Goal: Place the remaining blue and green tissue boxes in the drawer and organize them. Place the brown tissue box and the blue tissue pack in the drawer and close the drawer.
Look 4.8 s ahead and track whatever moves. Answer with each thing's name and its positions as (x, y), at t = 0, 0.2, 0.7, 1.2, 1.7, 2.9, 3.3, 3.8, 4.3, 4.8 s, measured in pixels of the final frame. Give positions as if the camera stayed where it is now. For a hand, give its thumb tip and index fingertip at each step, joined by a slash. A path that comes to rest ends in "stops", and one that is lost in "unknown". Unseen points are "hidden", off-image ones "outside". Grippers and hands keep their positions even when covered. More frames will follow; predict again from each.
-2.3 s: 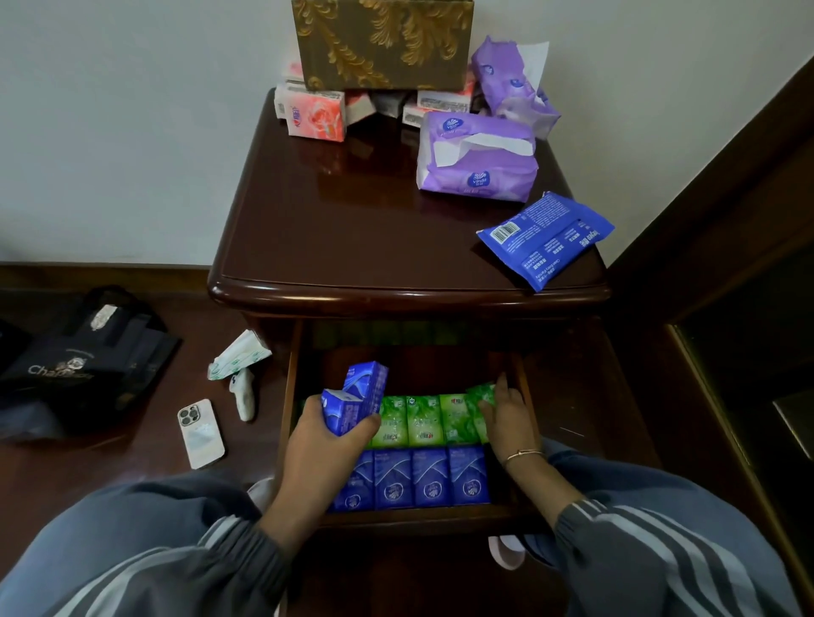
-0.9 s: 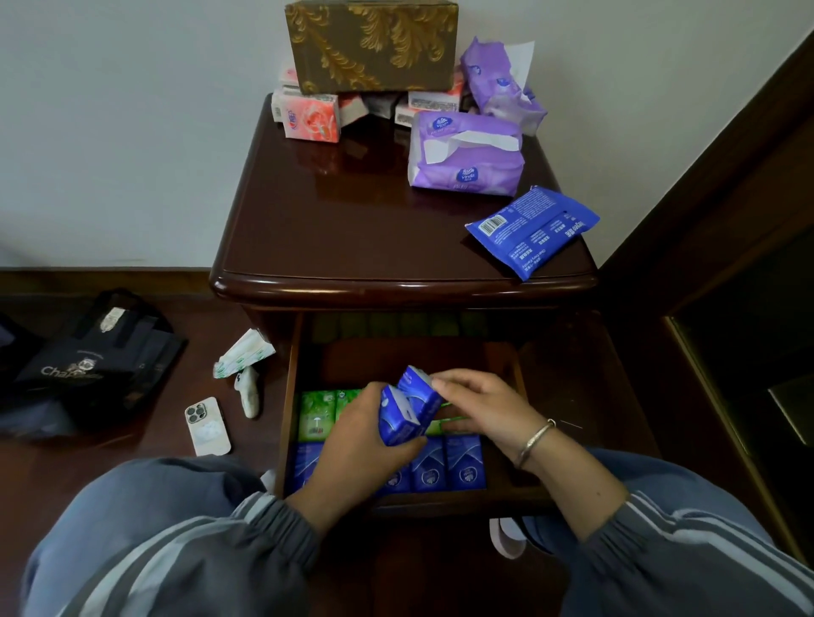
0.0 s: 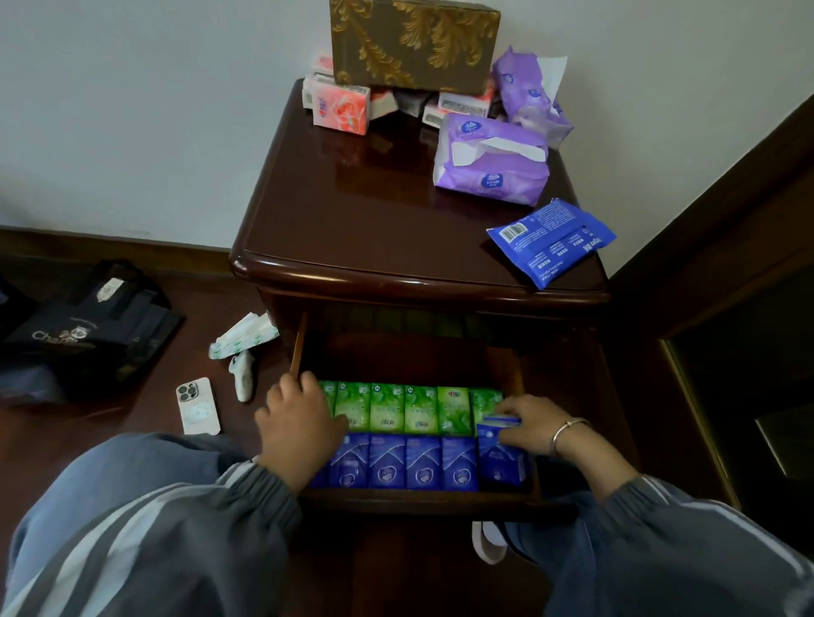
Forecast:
pair of blue pocket tissue packs: (501, 452) (497, 457) (494, 465) (491, 469) (496, 464) stops
brown and gold tissue box: (413, 45) (413, 45) (413, 45) (413, 45) (413, 45) (413, 45) (413, 45) (422, 41) outside (354, 146)
flat blue wipes pack: (551, 242) (551, 242) (551, 242) (551, 242) (551, 242) (551, 242) (543, 233) (541, 238) (547, 238) (539, 279)
left hand: (349, 413)/(311, 375) (336, 427)/(288, 388) (340, 429)/(288, 388) (340, 431)/(289, 388) (340, 432)/(289, 387) (318, 405)/(311, 385) (344, 152)/(334, 110) (427, 54)/outside (435, 12)/outside (352, 257)/(362, 134)
right hand: (498, 433)/(493, 418) (486, 438)/(475, 427) (503, 440)/(494, 436) (480, 469)/(485, 435) (488, 398)/(475, 370) (561, 254)/(582, 214) (517, 231)/(540, 206) (516, 240)/(542, 211) (523, 234)/(552, 209) (526, 327)/(525, 249)

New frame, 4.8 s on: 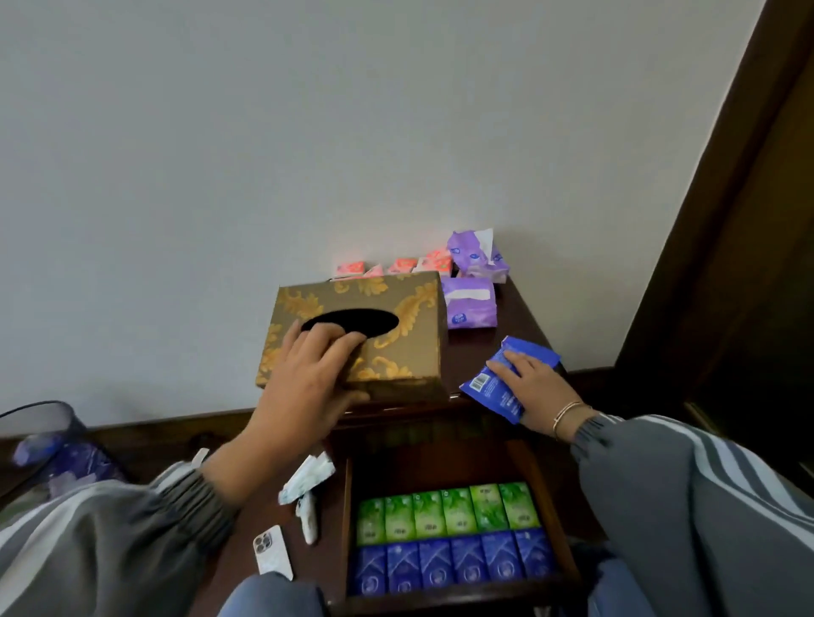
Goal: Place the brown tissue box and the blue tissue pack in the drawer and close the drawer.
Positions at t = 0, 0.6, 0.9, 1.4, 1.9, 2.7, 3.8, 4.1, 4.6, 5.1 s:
brown and gold tissue box: (356, 336) (425, 522) (422, 491) (421, 479) (419, 477) (410, 471) (407, 467) (408, 455) (399, 459) (399, 459)
flat blue wipes pack: (509, 378) (587, 438) (577, 436) (569, 433) (571, 429) (568, 426) (552, 435) (551, 436) (484, 492) (454, 485)
left hand: (363, 396)/(356, 335) (438, 562)/(438, 500) (430, 519)/(430, 467) (421, 489)/(413, 455) (434, 453)/(429, 484) (418, 456)/(419, 474) (418, 472)/(419, 484) (422, 465)/(422, 461) (429, 476)/(444, 498) (433, 504)/(431, 491)
right hand: (510, 417)/(491, 359) (582, 447)/(584, 411) (569, 444)/(571, 410) (561, 443)/(565, 411) (560, 438)/(569, 413) (560, 433)/(570, 412) (547, 443)/(554, 420) (545, 442)/(554, 420) (499, 500)/(480, 468) (496, 491)/(498, 484)

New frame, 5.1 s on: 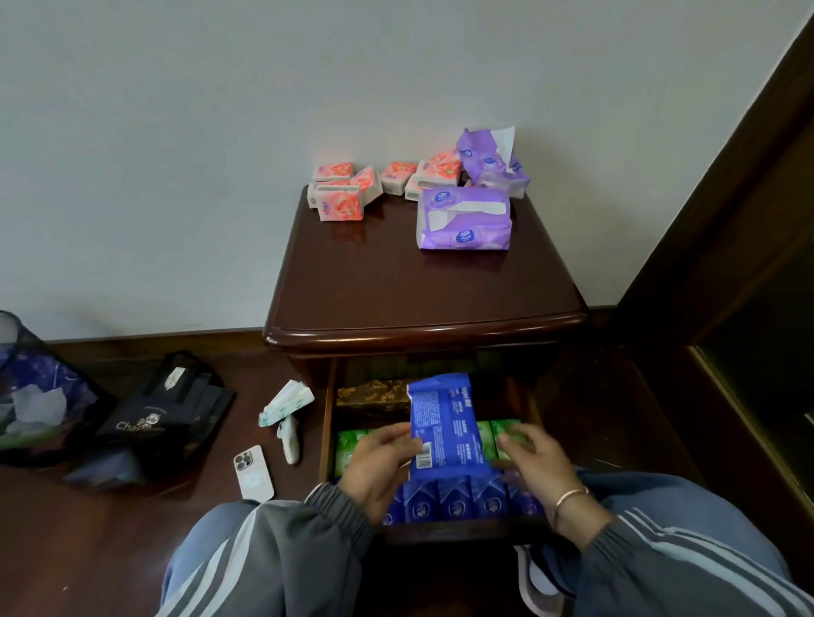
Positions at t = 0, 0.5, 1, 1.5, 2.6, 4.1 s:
brown and gold tissue box: (375, 394) (375, 394) (375, 394) (375, 394) (393, 398) (388, 401)
flat blue wipes pack: (445, 426) (472, 445) (477, 404) (467, 400) hidden (471, 396)
left hand: (421, 446)/(420, 431) (339, 461)/(324, 433) (339, 477)/(338, 478) (342, 476)/(340, 471) (346, 475)/(344, 464) (349, 473)/(343, 462)
right hand: (493, 436)/(495, 427) (495, 463)/(495, 454) (494, 414)/(496, 404) (469, 425)/(467, 406) (439, 394)/(455, 383) (400, 436)/(402, 404)

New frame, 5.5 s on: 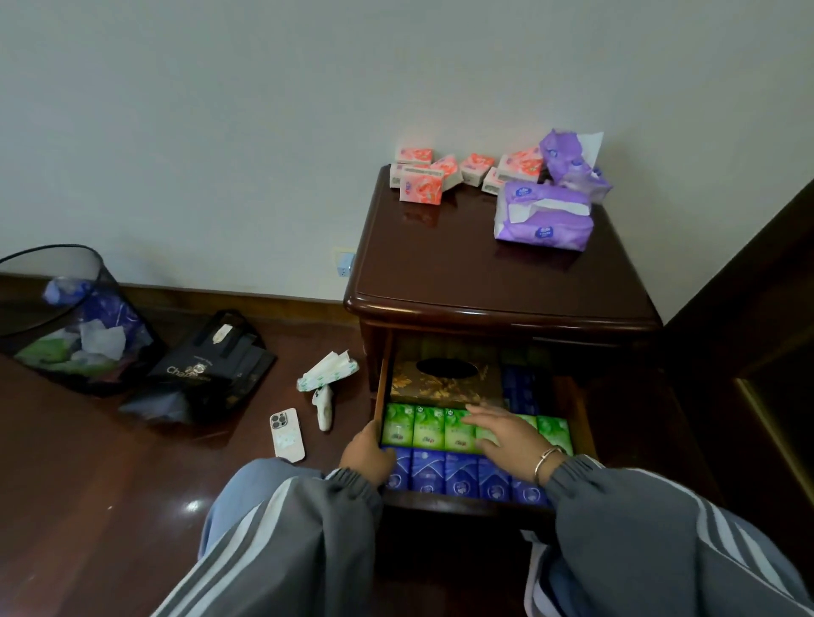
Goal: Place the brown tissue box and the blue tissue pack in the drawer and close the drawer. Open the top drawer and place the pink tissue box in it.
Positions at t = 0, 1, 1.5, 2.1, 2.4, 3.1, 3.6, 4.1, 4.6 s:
purple soft tissue pack: (543, 215) (543, 215) (540, 221) (572, 389) (567, 454) (538, 390) (534, 391) (534, 391) hidden
wooden drawer with light interior: hidden hidden hidden hidden hidden (497, 337) (497, 337) (496, 345) (493, 382)
left hand: (387, 449)/(380, 424) (479, 249)/(477, 202) (505, 236)/(511, 232) (496, 368)/(505, 351) (389, 464)/(373, 435) (390, 465)/(377, 457) (388, 433)/(374, 420) (383, 362)/(366, 324) (363, 380)/(360, 374)
right hand: (472, 436)/(458, 412) (562, 277)/(578, 256) (570, 271)/(576, 258) (626, 413)/(625, 402) (598, 480)/(606, 479) (545, 402)/(543, 407) (574, 406)/(588, 390) (612, 374)/(635, 344) (642, 444)/(653, 399)

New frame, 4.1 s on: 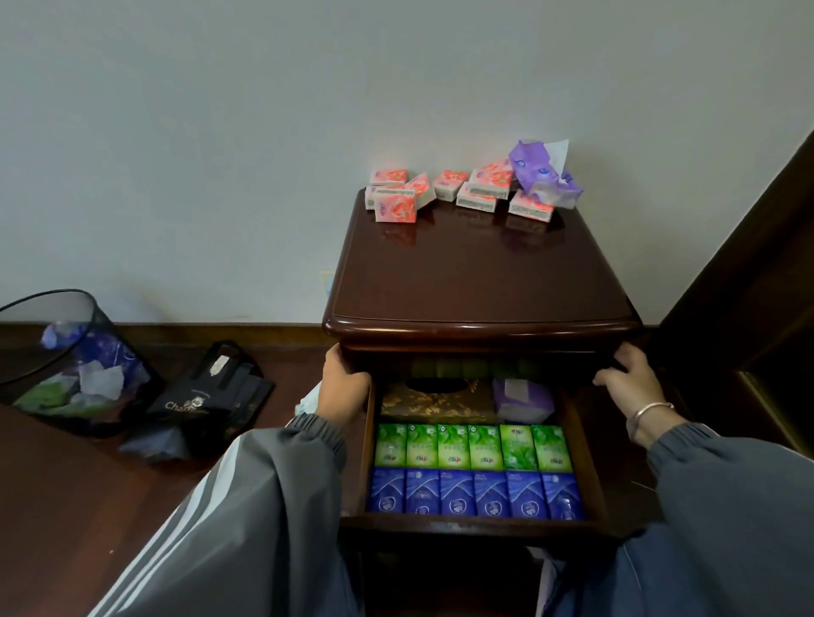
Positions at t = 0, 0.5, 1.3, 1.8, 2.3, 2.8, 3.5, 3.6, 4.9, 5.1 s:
wooden drawer with light interior: (483, 355) (482, 395) (484, 433) (475, 424) stops
pair of pink pocket tissue packs: (394, 205) (394, 205) (394, 205) (394, 205) (394, 205) (401, 205) (390, 227) (387, 222) (358, 218) (358, 218)
pink pocket tissue pack: (389, 178) (389, 178) (389, 178) (389, 178) (389, 178) (389, 178) (389, 178) (389, 178) (404, 151) (410, 192)
left hand: (366, 381)/(348, 344) (340, 401)/(340, 395) (408, 457)/(368, 509) (390, 366)/(390, 381) (394, 241)/(368, 209) (414, 217)/(396, 186) (405, 230)/(371, 218) (402, 218)/(367, 214) (360, 198)/(348, 213) (360, 198)/(350, 212)
right hand: (596, 375)/(617, 344) (625, 445)/(634, 398) (555, 483)/(599, 532) (556, 353)/(553, 354) (461, 267)/(475, 243) (461, 264)/(475, 241) (462, 262)/(475, 239) (461, 263)/(474, 241) (403, 169)/(396, 143) (413, 208)/(411, 179)

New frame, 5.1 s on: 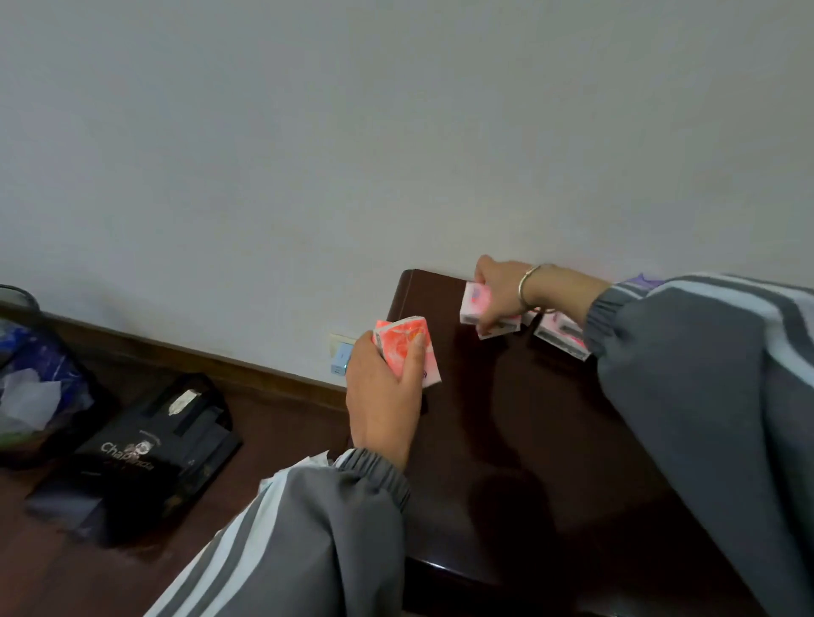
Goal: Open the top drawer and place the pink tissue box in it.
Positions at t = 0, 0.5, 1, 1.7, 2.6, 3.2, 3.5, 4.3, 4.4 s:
pair of pink pocket tissue packs: (407, 350) (401, 349) outside outside outside outside outside outside outside
pink pocket tissue pack: (477, 303) (495, 301) outside outside outside outside outside outside outside
pink pocket tissue pack: (500, 327) (496, 333) outside outside outside outside outside hidden hidden
left hand: (419, 332)/(395, 333) (413, 329)/(384, 333) outside/(464, 590) outside outside outside outside outside outside
right hand: (478, 332)/(482, 284) (480, 337)/(506, 294) outside outside outside outside outside outside outside

